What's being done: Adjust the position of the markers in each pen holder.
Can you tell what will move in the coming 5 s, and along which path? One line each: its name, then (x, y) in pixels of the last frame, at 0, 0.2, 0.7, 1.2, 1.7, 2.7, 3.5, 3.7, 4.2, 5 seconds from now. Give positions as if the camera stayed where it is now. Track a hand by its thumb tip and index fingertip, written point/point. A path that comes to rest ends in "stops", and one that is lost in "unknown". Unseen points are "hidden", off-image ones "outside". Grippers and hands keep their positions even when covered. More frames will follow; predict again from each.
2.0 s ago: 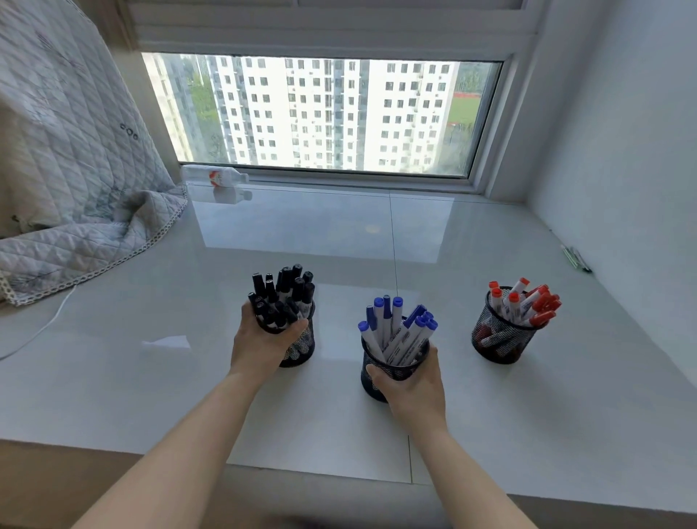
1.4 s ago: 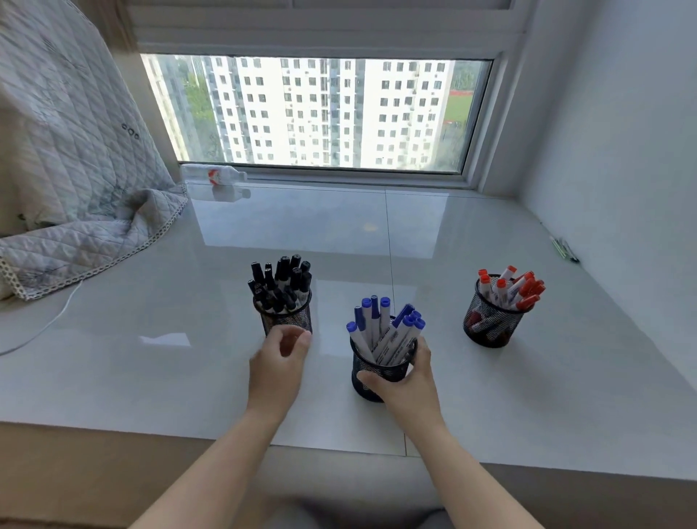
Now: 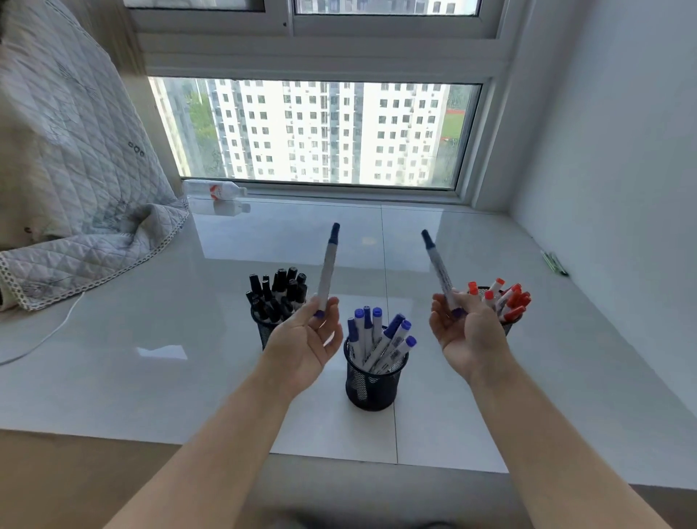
blue-capped white marker: (328, 270) (313, 288) (306, 299) (321, 321) (339, 329) hidden hidden hidden hidden hidden
blue-capped white marker: (441, 273) (458, 296) (416, 324) (409, 331) (382, 361) hidden hidden hidden hidden hidden
blue-capped white marker: hidden hidden hidden hidden hidden (360, 335) (341, 292) (328, 272) (333, 268) (323, 301)
blue-capped white marker: hidden hidden hidden hidden hidden (392, 345) (428, 295) (437, 257) (452, 300) (408, 338)
left hand: (321, 295)/(331, 297) (339, 306)/(341, 296) (324, 302)/(329, 311) (342, 327)/(325, 314) (344, 322)/(340, 313) (354, 338)/(348, 325) (336, 266)/(329, 270) (295, 260)/(295, 268) (334, 292)/(342, 288) (353, 314)/(333, 299)
right hand: (446, 293)/(443, 292) (426, 301)/(434, 293) (390, 334)/(397, 330) (385, 339)/(408, 313) (377, 347)/(375, 342) (396, 331)/(407, 346) (446, 259)/(449, 273) (476, 265)/(472, 273) (416, 308)/(421, 308) (406, 331)/(421, 305)

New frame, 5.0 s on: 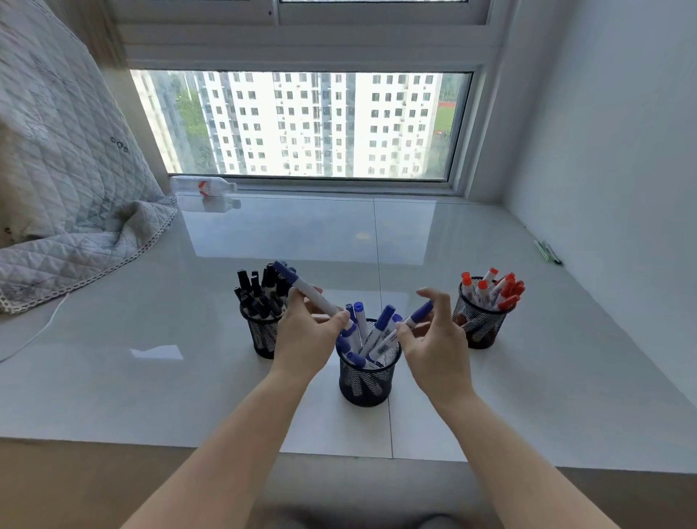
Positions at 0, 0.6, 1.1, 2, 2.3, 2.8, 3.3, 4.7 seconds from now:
blue-capped white marker: (313, 294) (329, 304) (346, 321) hidden hidden hidden hidden hidden
blue-capped white marker: (401, 330) (383, 350) hidden hidden hidden hidden hidden hidden
blue-capped white marker: hidden (362, 322) (362, 322) (360, 327) (364, 316) (329, 271) (300, 251) (347, 300)
blue-capped white marker: hidden hidden hidden (386, 339) (402, 311) (430, 264) (446, 279) (387, 345)
left hand: (344, 307)/(323, 293) (335, 300)/(336, 303) (346, 307)/(335, 289) (364, 306)/(361, 305) (367, 289)/(359, 290) (290, 246)/(300, 260) (303, 274)/(306, 270) (354, 297)/(343, 292)
right hand: (398, 323)/(413, 296) (387, 330)/(387, 326) (391, 318)/(396, 316) (392, 320)/(393, 321) (408, 279)/(409, 286) (462, 263)/(461, 269) (404, 291)/(419, 280) (392, 324)/(386, 319)

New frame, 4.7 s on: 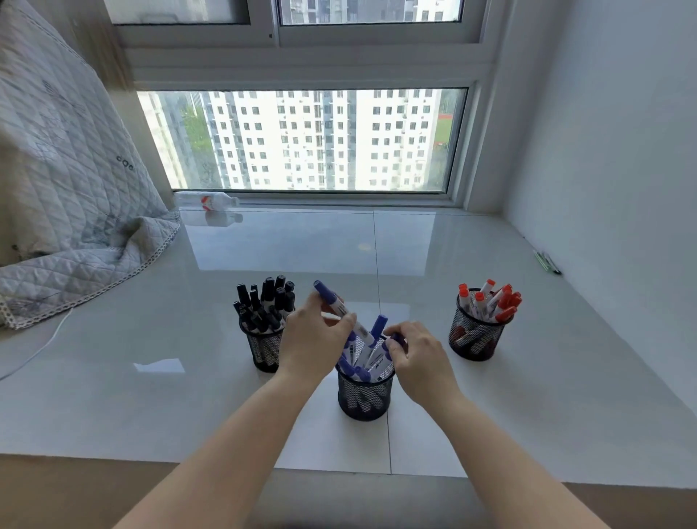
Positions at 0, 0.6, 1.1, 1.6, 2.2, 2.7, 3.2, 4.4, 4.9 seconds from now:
mesh pen holder with blue markers: (365, 385) (365, 385) (365, 385) (365, 355) (369, 321) (376, 327) (379, 337) stops
mesh pen holder with red markers: (478, 329) (478, 329) (478, 329) (478, 329) (490, 312) (459, 348) (422, 393) (413, 400) (413, 400)
blue-capped white marker: (344, 313) (357, 342) hidden hidden hidden hidden hidden hidden hidden
red-capped white marker: hidden hidden hidden hidden hidden (423, 343) (423, 343) (372, 345) (356, 316)
red-capped white marker: hidden hidden hidden hidden hidden hidden hidden (434, 329) (478, 306)
left hand: (351, 310)/(339, 305) (359, 315)/(360, 309) (386, 378)/(326, 319) (385, 376)/(346, 353) (373, 343)/(336, 324) (373, 348)/(337, 329) (353, 383)/(354, 370) (374, 314)/(367, 329) (341, 330)/(348, 330)
right hand: (389, 336)/(383, 332) (390, 334)/(383, 333) (395, 341)/(394, 336) (463, 344)/(509, 339) (450, 333)/(489, 321) (419, 373)/(455, 351) (388, 409)/(425, 374) (442, 304)/(444, 312) (469, 320)/(466, 315)

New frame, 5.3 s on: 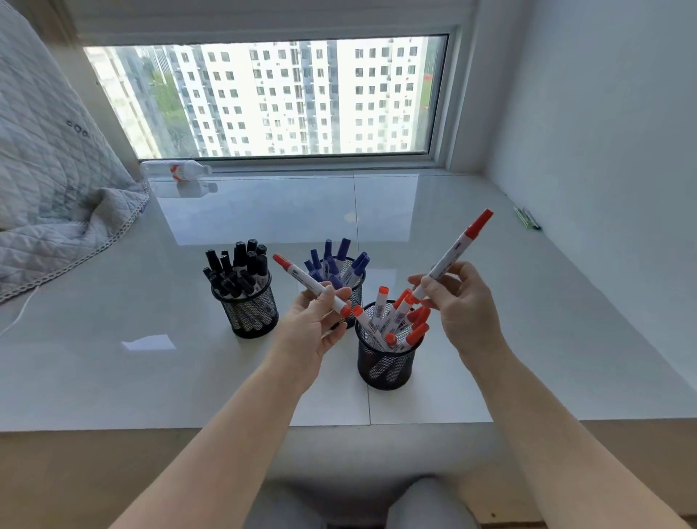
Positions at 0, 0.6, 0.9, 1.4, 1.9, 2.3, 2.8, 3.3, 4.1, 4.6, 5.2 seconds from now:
red-capped white marker: (311, 285) (334, 294) (336, 306) (349, 314) (366, 333) hidden hidden hidden hidden hidden hidden
red-capped white marker: (452, 255) (418, 303) (417, 302) (413, 318) hidden hidden hidden hidden hidden hidden hidden
red-capped white marker: (368, 326) (368, 326) (368, 326) (368, 326) (368, 326) (368, 326) (370, 321) (352, 269) (301, 255) (312, 272) (344, 290)
red-capped white marker: hidden hidden hidden hidden hidden (398, 316) (396, 317) (437, 262) (475, 243) (426, 284) (410, 305)
left hand: (332, 286)/(332, 285) (356, 299)/(358, 305) (365, 311)/(339, 294) (373, 315)/(330, 263) (359, 313)/(352, 302) (377, 326)/(378, 314) (371, 302)/(363, 304) (326, 240)/(325, 255) (330, 273)/(332, 263) (340, 280)/(344, 278) (355, 290)/(355, 293)
right hand: (423, 274)/(429, 271) (405, 300)/(411, 298) (405, 295)/(415, 275) (410, 301)/(411, 292) (409, 297)/(407, 286) (403, 300)/(407, 295) (398, 298)/(405, 299) (455, 222)/(452, 235) (431, 257)/(437, 249) (407, 291)/(414, 271) (407, 286)/(408, 259)

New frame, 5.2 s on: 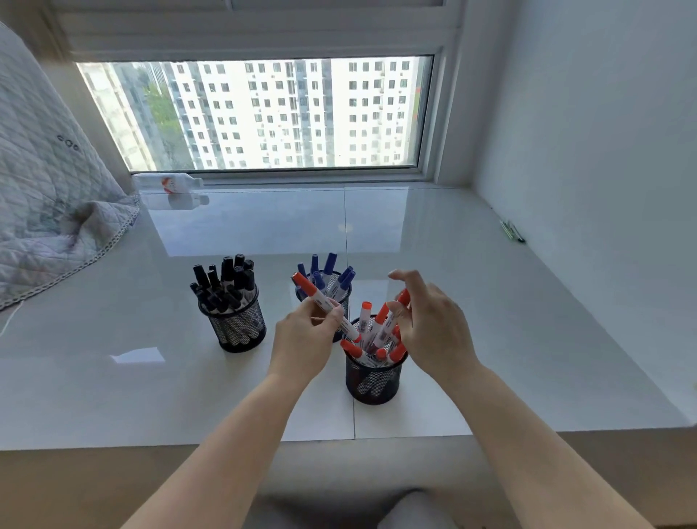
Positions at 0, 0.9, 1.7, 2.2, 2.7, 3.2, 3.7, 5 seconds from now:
red-capped white marker: (326, 305) (353, 318) (369, 338) hidden hidden hidden hidden hidden
red-capped white marker: (392, 320) (389, 334) hidden hidden hidden hidden hidden hidden
red-capped white marker: (364, 321) (364, 321) hidden hidden (386, 306) (453, 242) (418, 286) (398, 316)
left hand: (339, 304)/(339, 308) (351, 303)/(344, 291) (371, 332)/(375, 309) (410, 377)/(362, 318) (419, 363)/(377, 320) (417, 359)/(373, 315) (419, 357)/(369, 312) (415, 359)/(372, 317)
right hand: (389, 301)/(389, 274) (401, 311)/(383, 315) (397, 314)/(379, 317) (368, 306)/(358, 303) (377, 291)/(389, 295) (463, 254)/(458, 255) (410, 278)/(401, 289) (399, 295)/(393, 285)

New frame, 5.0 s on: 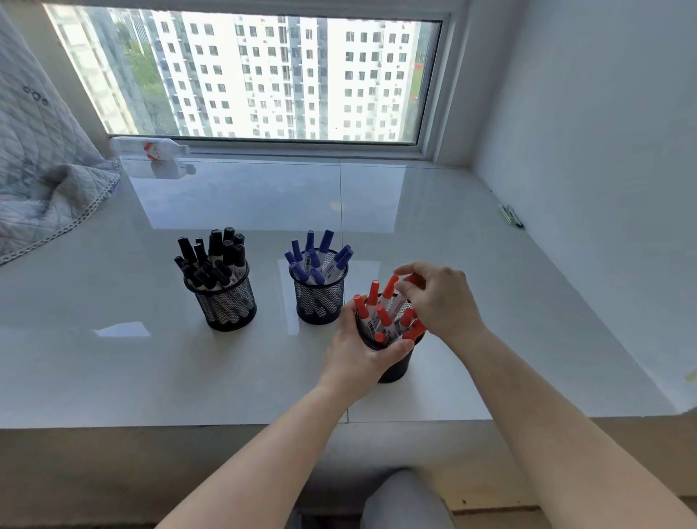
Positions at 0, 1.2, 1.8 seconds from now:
mesh pen holder with red markers: (389, 346) (391, 318) (398, 293)
left hand: (414, 343)/(370, 298) (352, 368)/(345, 338) (346, 369)/(343, 345)
right hand: (400, 276)/(393, 266) (367, 342)/(400, 311) (379, 311)/(415, 290)

